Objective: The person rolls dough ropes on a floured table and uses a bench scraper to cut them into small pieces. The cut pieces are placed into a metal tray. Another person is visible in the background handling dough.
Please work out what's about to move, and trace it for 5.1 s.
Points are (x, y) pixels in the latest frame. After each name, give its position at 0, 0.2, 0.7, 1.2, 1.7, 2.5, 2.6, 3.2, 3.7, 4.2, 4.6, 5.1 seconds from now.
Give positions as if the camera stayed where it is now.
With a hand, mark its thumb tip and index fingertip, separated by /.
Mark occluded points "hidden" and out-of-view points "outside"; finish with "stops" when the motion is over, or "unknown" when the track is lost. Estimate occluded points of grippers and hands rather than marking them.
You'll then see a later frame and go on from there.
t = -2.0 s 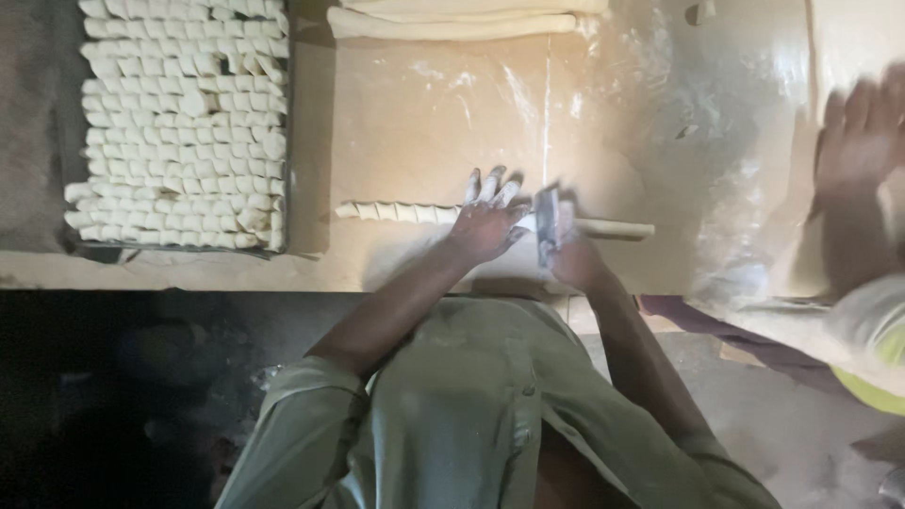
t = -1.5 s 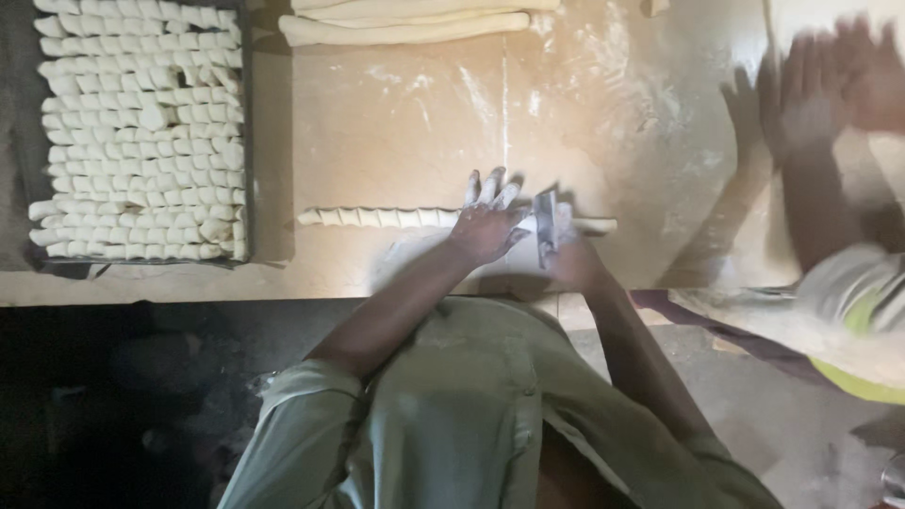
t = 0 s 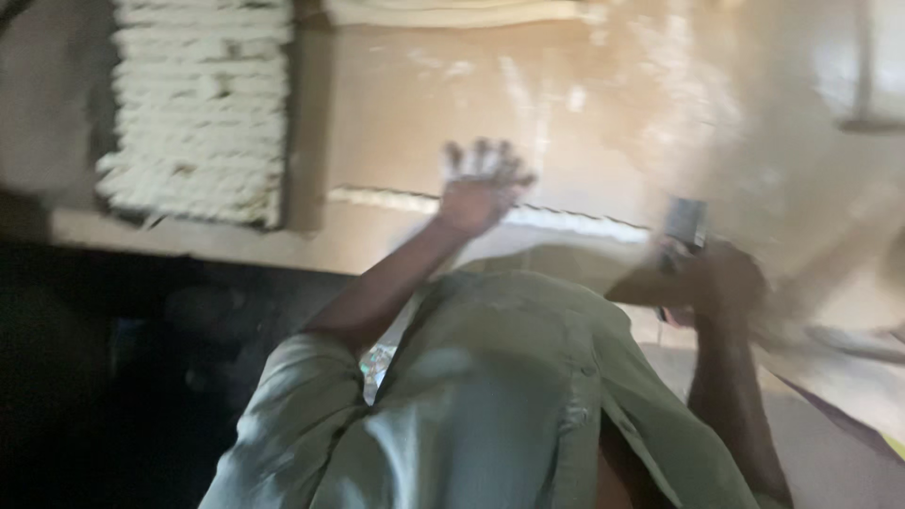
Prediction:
metal bench scraper: (684, 226) (701, 234) (759, 243) stops
dough rope: (488, 212) (488, 207) (504, 179) (319, 166) hidden hidden hidden hidden hidden hidden hidden hidden
short row of dough pieces: hidden hidden (660, 218) (660, 218) (660, 218) (485, 201) (420, 192) (250, 198) hidden hidden hidden hidden
dough rope: (460, 17) (460, 17) (460, 17) (460, 17) (460, 17) (460, 17) (460, 17) (460, 17) (489, 32) (517, 33) (529, 68) (529, 64)
left hand: (519, 195)/(528, 172) (424, 196)/(417, 153) (482, 184)/(486, 146) (300, 188)/(291, 149) (436, 208)/(424, 166) (505, 209)/(513, 175) (450, 205)/(454, 173) (341, 210)/(320, 170) (545, 86)/(541, 38) (494, 100)/(484, 58) (520, 92)/(516, 62) (487, 87)/(478, 43)
right hand: (685, 234)/(725, 227) (616, 222)/(650, 207) (530, 199)/(538, 170) (356, 206)/(352, 183) (487, 260)/(486, 222) (518, 208)/(509, 193) (468, 198)/(455, 183) (503, 229)/(509, 196) (685, 237)/(736, 215) (572, 109)/(578, 70) (633, 125)/(635, 99) (564, 113)/(575, 81)

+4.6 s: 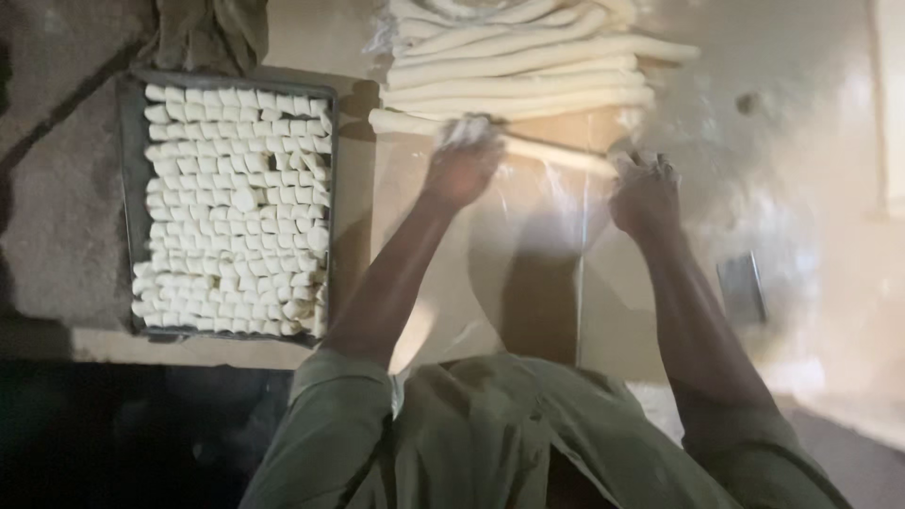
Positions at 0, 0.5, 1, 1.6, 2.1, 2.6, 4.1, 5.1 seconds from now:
dough rope: (512, 144) (511, 136) (489, 184) (539, 167) (548, 225) (510, 183) (525, 232) (522, 218)
left hand: (504, 157)/(499, 129) (472, 152)/(462, 114) (456, 178)/(453, 150) (537, 160)/(532, 116) (507, 308)/(521, 269) (477, 150)/(462, 117) (464, 205)/(462, 168) (432, 179)/(409, 147)
right hand: (612, 185)/(612, 161) (547, 176)/(555, 146) (521, 199)/(513, 181) (539, 154)/(574, 117) (571, 293)/(588, 255) (563, 156)/(590, 123) (509, 194)/(532, 166) (615, 183)/(655, 155)

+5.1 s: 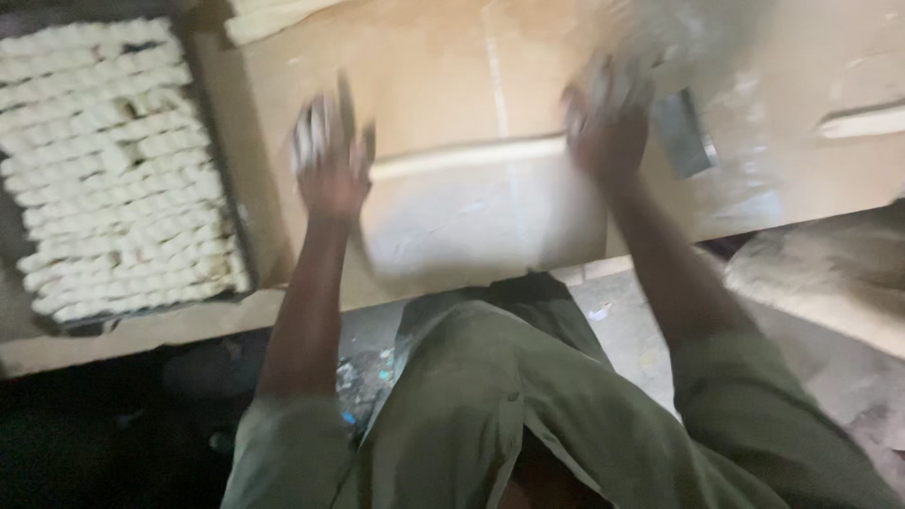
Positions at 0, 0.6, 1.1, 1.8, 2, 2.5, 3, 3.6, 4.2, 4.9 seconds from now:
metal bench scraper: (682, 134) (645, 199) (537, 256) (379, 263) (398, 252) (415, 254) (452, 247) (496, 241) (520, 241) (547, 232)
dough rope: (474, 156) (470, 247) (504, 227) (516, 227) (508, 222) (492, 230) (467, 233) (450, 240) (416, 247) (391, 255)
left hand: (363, 131)/(328, 98) (426, 281)/(405, 243) (381, 237)/(377, 205) (412, 235)/(403, 200) (417, 236)/(408, 199) (432, 237)/(424, 204) (450, 240)/(445, 207) (476, 240)/(474, 207) (489, 242)/(491, 202) (517, 237)/(519, 198)
right hand: (568, 95)/(608, 52) (593, 222)/(609, 187) (568, 231)/(559, 210) (441, 235)/(436, 195) (445, 234)/(444, 188) (463, 233)/(452, 193) (489, 237)/(495, 195) (515, 243)/(528, 200) (529, 246)/(535, 221) (551, 242)/(558, 231)

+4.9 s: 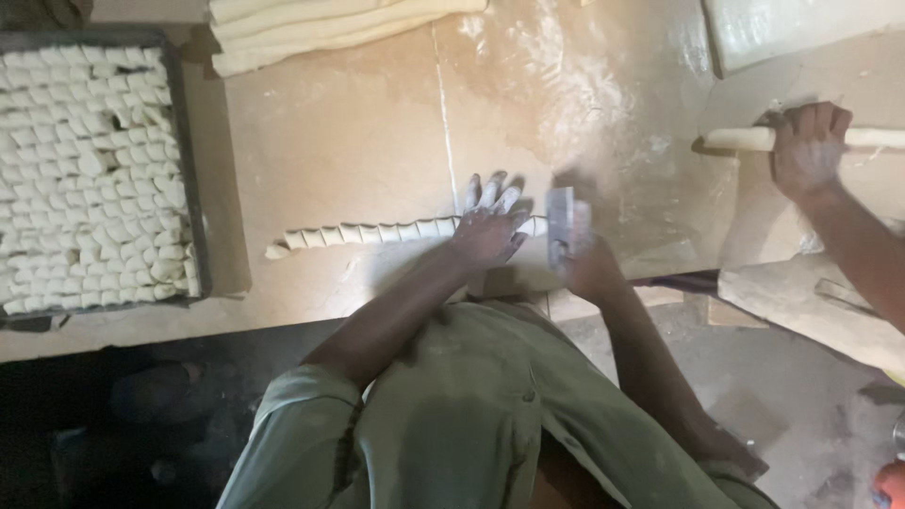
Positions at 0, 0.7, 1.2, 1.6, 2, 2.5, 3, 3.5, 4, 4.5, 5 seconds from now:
metal bench scraper: (560, 223) (621, 190) (642, 217) stops
dough rope: (417, 230) (440, 224) (460, 215) (460, 215) (460, 215) (371, 229) (114, 221) hidden hidden hidden hidden
short row of dough pieces: hidden hidden hidden hidden hidden (436, 239) (436, 239) (436, 239) (537, 196) (163, 309) (45, 311)
small round dough piece: hidden hidden hidden hidden hidden (402, 193) (402, 193) (402, 193) (402, 193) (428, 222) (163, 241)
left hand: (526, 237)/(530, 201) (569, 218)/(566, 199) (513, 158)/(515, 127) (519, 165)/(528, 130) (369, 136)/(357, 124) (413, 224)/(407, 187) (240, 214)/(241, 182) (413, 239)/(409, 196) (568, 230)/(578, 188) (363, 246)/(361, 230) (317, 262)/(300, 228)
right hand: (556, 248)/(563, 239) (590, 208)/(598, 200) (636, 140)/(630, 124) (621, 164)/(625, 131) (599, 166)/(612, 134) (456, 229)/(452, 203) (303, 203)/(296, 182) (480, 252)/(476, 224) (591, 201)/(593, 181) (546, 175)/(547, 160) (360, 205)/(352, 191)

